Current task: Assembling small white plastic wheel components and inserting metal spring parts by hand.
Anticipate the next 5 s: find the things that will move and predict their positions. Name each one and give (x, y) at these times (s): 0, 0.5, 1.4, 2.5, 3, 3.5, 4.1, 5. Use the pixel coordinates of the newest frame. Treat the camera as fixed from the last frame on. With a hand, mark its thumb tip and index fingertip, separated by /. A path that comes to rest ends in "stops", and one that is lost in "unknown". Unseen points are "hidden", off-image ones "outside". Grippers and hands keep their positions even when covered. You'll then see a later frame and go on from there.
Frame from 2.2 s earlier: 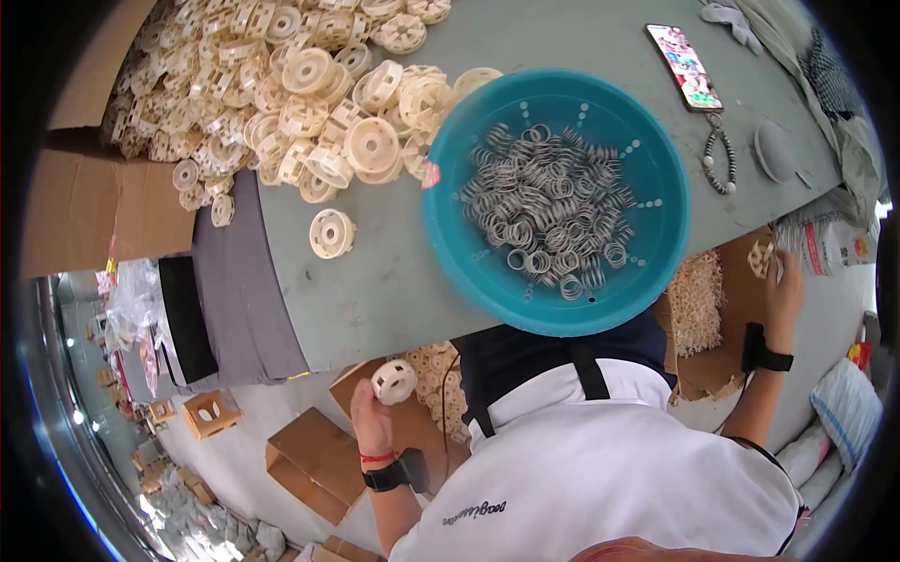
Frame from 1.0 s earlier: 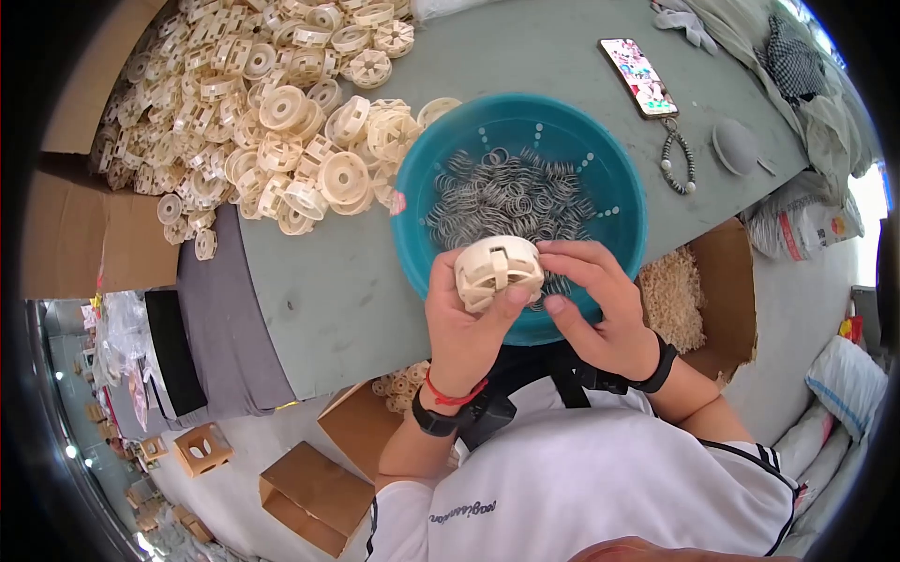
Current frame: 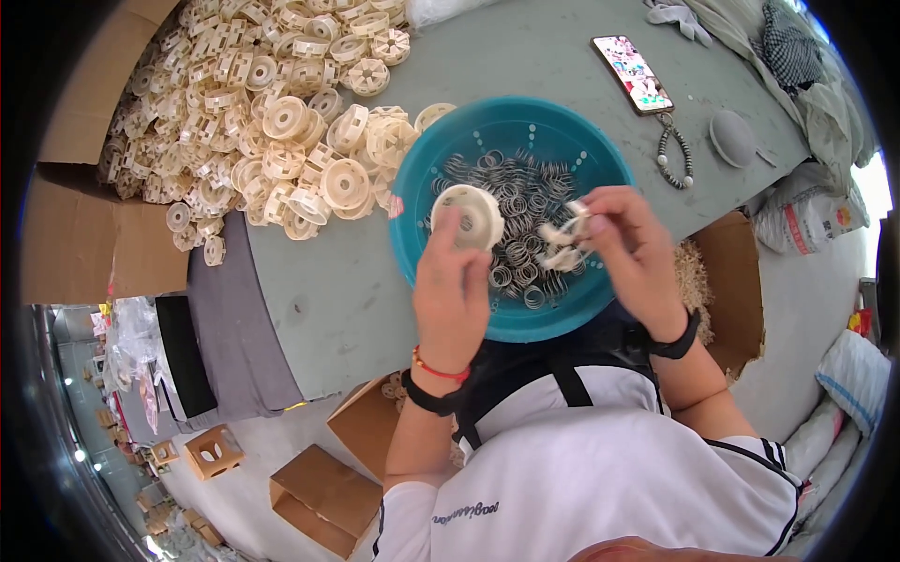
white plastic wheel housing: (467, 219) (404, 419) hidden hidden hidden hidden hidden hidden
white plastic wheel housing: (345, 184) (345, 184) (510, 250) (497, 225) (372, 346) hidden hidden hidden
white spoked plastic insert: hidden hidden hidden (526, 252) (719, 238) hidden hidden hidden
white plastic wheel housing: hidden hidden (353, 191) (353, 191) (353, 191) (353, 191) (375, 259) (496, 254)
left hand: (486, 255)/(471, 244) (385, 422)/(369, 404) (517, 289)/(498, 265) (483, 243)/(482, 226) (336, 357)/(355, 351) (398, 322)/(384, 307) (344, 277)/(358, 246) (514, 270)/(490, 242)
right hand: (595, 218)/(592, 212) (736, 216)/(739, 201) (522, 281)/(516, 212) (545, 232)/(538, 220) (739, 225)/(740, 217) (553, 281)/(545, 258) (526, 305)/(515, 277) (538, 275)/(513, 238)

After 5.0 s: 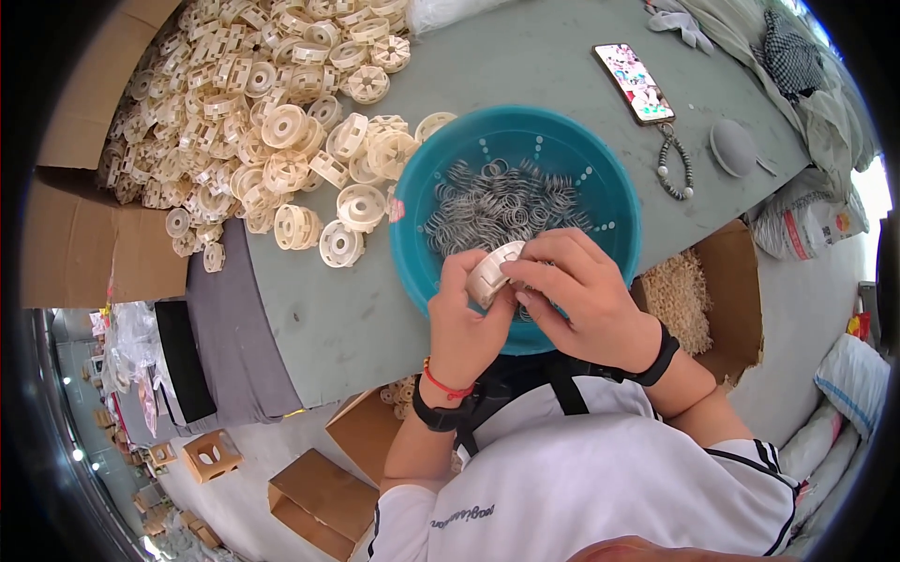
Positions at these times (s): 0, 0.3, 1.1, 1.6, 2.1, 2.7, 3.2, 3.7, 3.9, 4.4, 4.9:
white plastic wheel housing: (495, 273) (500, 272) (494, 241) (429, 245) (399, 439) hidden hidden hidden hidden hidden hidden
white spoked plastic insert: hidden hidden (521, 276) (650, 228) hidden hidden hidden hidden hidden hidden hidden
white plastic wheel housing: (342, 243) (342, 243) (342, 243) (342, 243) (342, 243) (341, 245) (473, 276) (480, 268) (493, 261) (505, 251) (461, 228)
white spoked plastic insert: hidden hidden hidden hidden hidden hidden hidden hidden (517, 260) (523, 253) (551, 250)
left hand: (513, 286)/(489, 258) (520, 289)/(496, 255) (506, 275)/(489, 249) (439, 275)/(434, 266) (387, 435)/(382, 434) (359, 265)/(339, 247) (501, 288)/(470, 261) (520, 277)/(497, 246) (485, 269)/(490, 256) (482, 240)/(496, 244) (478, 245)/(479, 244)
right hand: (536, 293)/(512, 258) (535, 283)/(512, 240) (536, 276)/(525, 257) (680, 225)/(679, 213) (686, 207)/(691, 178) (516, 334)/(501, 298) (542, 288)/(525, 243) (530, 285)/(518, 262) (536, 255)/(535, 242) (547, 235)/(544, 233) (579, 229)/(571, 224)

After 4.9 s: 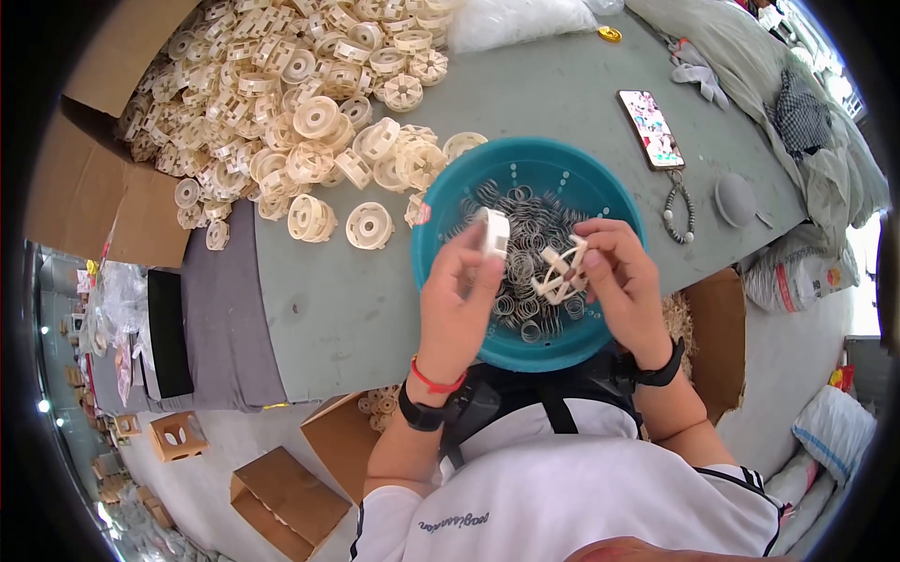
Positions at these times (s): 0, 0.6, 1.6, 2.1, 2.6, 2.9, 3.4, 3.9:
white plastic wheel housing: (491, 236) (374, 434) hidden hidden hidden hidden hidden hidden
white spoked plastic insert: (561, 271) (740, 291) hidden hidden hidden hidden hidden hidden
white plastic wheel housing: (368, 225) (368, 225) (493, 286) (469, 282) (442, 233) (418, 241) hidden hidden
white spoked plastic insert: hidden hidden hidden hidden (504, 286) (627, 232) hidden hidden
left hand: (495, 258)/(494, 258) (365, 438)/(356, 430) (515, 300)/(486, 260) (506, 300)/(473, 267) (473, 258)/(463, 257) (444, 252)/(441, 245) (372, 346)/(345, 326) (364, 347)/(344, 322)
right hand: (588, 254)/(582, 249) (728, 286)/(733, 270) (539, 314)/(539, 272) (503, 314)/(509, 292) (513, 265)/(513, 260) (646, 233)/(650, 225) (704, 261)/(717, 250) (574, 241)/(580, 235)

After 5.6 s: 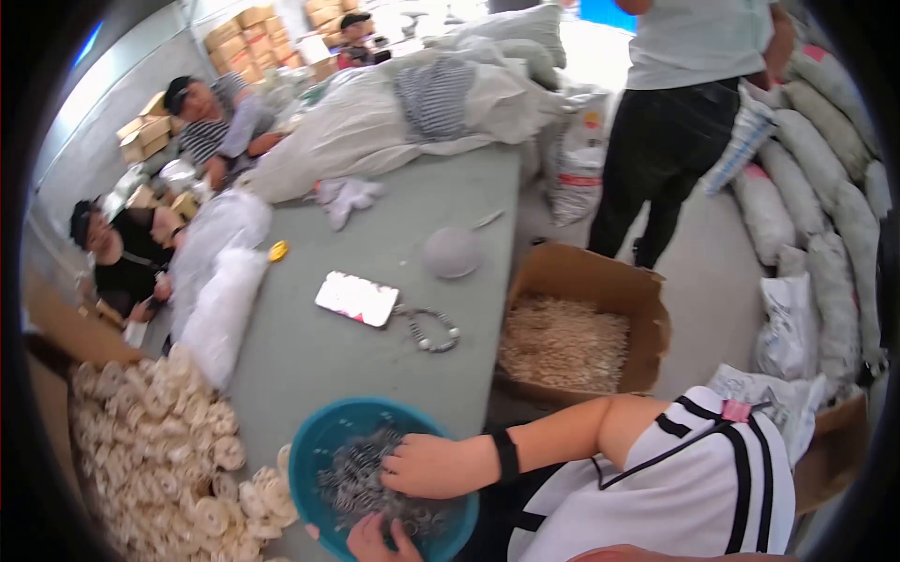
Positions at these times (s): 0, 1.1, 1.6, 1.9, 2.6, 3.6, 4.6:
white plastic wheel housing: hidden (289, 495) (341, 536) (366, 524) (353, 513) outside hidden
left hand: (398, 522)/(380, 512) (306, 497)/(274, 496) (355, 543)/(337, 533) (392, 517)/(365, 516) (365, 530)/(371, 518) outside outside/(300, 547)
right hand: (410, 488)/(398, 479) (414, 485)/(394, 475) (417, 505)/(375, 486) (407, 510)/(362, 498) (389, 496)/(385, 497) (538, 315)/(520, 309) (466, 356)/(459, 338)

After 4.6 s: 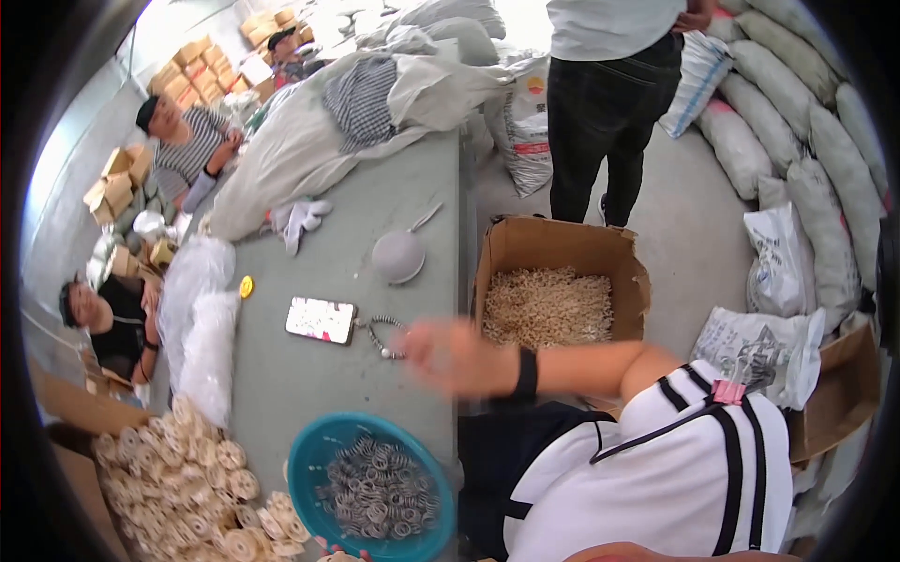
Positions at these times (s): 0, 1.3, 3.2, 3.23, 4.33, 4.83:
white plastic wheel housing: (340, 556) hidden (360, 519) (359, 523) (352, 516) (348, 518)
left hand: outside/(311, 558) (294, 371)/(280, 336) (379, 511)/(355, 507) (377, 514)/(355, 510) (368, 516)/(344, 504) (342, 526)/(338, 505)
right hand: (413, 365)/(402, 349) outside (385, 510)/(346, 502) (386, 512)/(346, 505) (363, 503)/(352, 495) (360, 504)/(351, 501)

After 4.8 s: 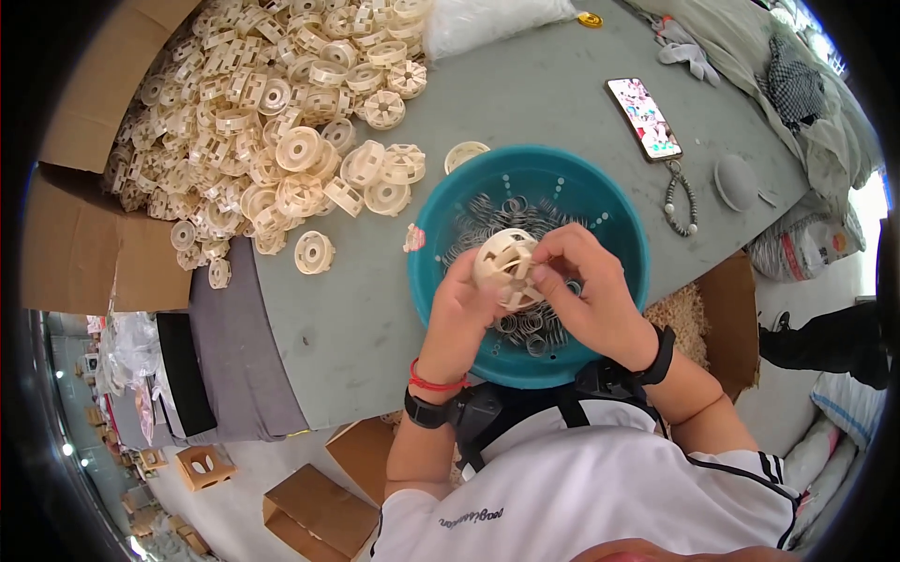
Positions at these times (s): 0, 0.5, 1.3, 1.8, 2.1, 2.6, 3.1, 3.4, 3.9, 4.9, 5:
white plastic wheel housing: (508, 268) (501, 250) hidden hidden hidden hidden hidden hidden hidden hidden hidden
white plastic wheel housing: (314, 253) (314, 253) (314, 253) (316, 258) (486, 321) (522, 300) (518, 286) (507, 289) (545, 276) (516, 274) (493, 286)
left hand: (497, 269)/(505, 244) (501, 282)/(499, 272) (388, 428)/(387, 420) (325, 257)/(313, 246) (424, 303)/(464, 278) (536, 306)/(516, 282) (533, 301)/(507, 274) (517, 301)/(497, 279) (480, 286)/(476, 284) (488, 280)/(473, 248) (477, 288)/(460, 261)
right hand: (542, 274)/(540, 261) (637, 265)/(634, 251) (554, 351)/(541, 327) (542, 352)/(534, 333) (540, 344)/(536, 296) (558, 309)/(545, 278) (552, 303)/(540, 262) (538, 316)/(525, 280) (538, 265)/(534, 255) (740, 308)/(749, 291) (718, 277)/(728, 256)

